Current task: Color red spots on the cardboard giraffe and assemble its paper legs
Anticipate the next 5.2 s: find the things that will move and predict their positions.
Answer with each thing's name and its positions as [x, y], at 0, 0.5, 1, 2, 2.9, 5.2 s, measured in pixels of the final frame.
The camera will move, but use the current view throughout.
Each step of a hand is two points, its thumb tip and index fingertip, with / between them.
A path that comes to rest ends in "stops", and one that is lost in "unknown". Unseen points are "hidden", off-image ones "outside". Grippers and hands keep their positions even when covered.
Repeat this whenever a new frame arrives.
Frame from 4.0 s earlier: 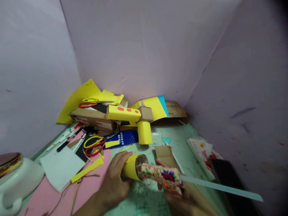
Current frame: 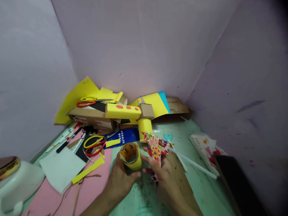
floral-patterned hot glue gun: [156, 147] [161, 147] [157, 149] [150, 152] [149, 146] [156, 144]
left hand: [139, 169]/[134, 152] [133, 167]/[126, 148] [133, 169]/[130, 148] [133, 174]/[134, 149] [133, 175]/[134, 147] [134, 173]/[134, 148]
right hand: [149, 154]/[146, 145] [154, 156]/[151, 152] unknown

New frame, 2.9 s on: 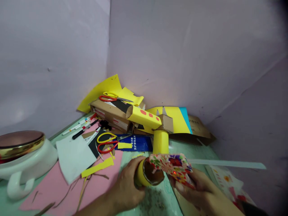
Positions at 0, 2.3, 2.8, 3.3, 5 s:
yellow paper-covered cardboard tube leg: [148, 172] [149, 172] [150, 173] [146, 174] [136, 160]
floral-patterned hot glue gun: [173, 165] [183, 166] [177, 164] hidden [194, 164]
left hand: [145, 189]/[150, 158] [146, 187]/[149, 160] [146, 188]/[150, 159] [144, 187]/[151, 160] [139, 173]/[134, 153]
right hand: [172, 180]/[171, 179] [181, 182]/[192, 193] [177, 179]/[171, 175] unknown

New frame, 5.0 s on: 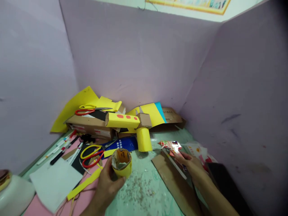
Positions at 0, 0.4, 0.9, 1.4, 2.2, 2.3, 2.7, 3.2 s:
yellow paper-covered cardboard tube leg: [122, 163] [125, 166] stops
floral-patterned hot glue gun: [171, 148] [167, 161] [170, 166] [164, 175] [163, 175] [163, 175] [164, 166] [168, 144]
left hand: [125, 173]/[119, 158] [129, 177]/[124, 160] [130, 176]/[124, 160] [131, 174]/[124, 159] [131, 174]/[124, 160] [131, 174]/[124, 160] [130, 175]/[124, 160] [128, 174]/[122, 159]
right hand: [173, 153]/[173, 154] [170, 171]/[165, 159] [169, 182]/[165, 173] [165, 189]/[158, 177] [163, 190]/[157, 181] [163, 189]/[159, 183] [165, 176]/[160, 165] [168, 145]/[167, 144]

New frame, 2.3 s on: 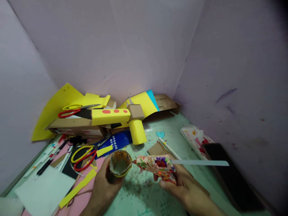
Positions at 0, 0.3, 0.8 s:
floral-patterned hot glue gun: [158, 166] [158, 157] [164, 132]
right hand: [158, 181]/[154, 175] [159, 168]/[154, 156] [163, 134]/[163, 132]

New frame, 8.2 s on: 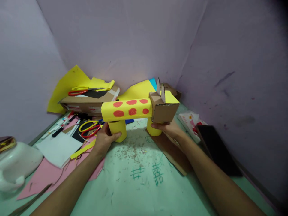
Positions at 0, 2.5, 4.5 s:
yellow cardboard giraffe with red spots: [141, 109] [124, 116] [147, 113]
left hand: [123, 132]/[117, 122] [124, 141]/[121, 127] [125, 139]/[119, 123]
right hand: [151, 124]/[154, 115] [115, 122]/[111, 100] [172, 145]/[175, 150]

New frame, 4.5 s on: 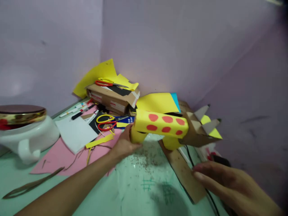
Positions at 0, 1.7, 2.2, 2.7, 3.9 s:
yellow cardboard giraffe with red spots: [174, 127] [172, 116] [166, 123] [164, 124] [168, 123]
left hand: [144, 145]/[138, 126] [148, 136]/[139, 121] [146, 139]/[137, 125] [134, 130]/[128, 108] [143, 145]/[141, 127]
right hand: [199, 169]/[197, 175] [175, 139]/[177, 129] unknown

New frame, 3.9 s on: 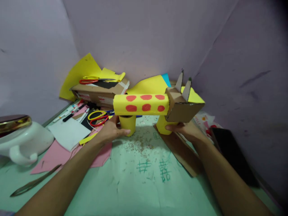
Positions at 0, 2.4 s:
right hand: [164, 126]/[166, 116] [153, 144]/[147, 132]

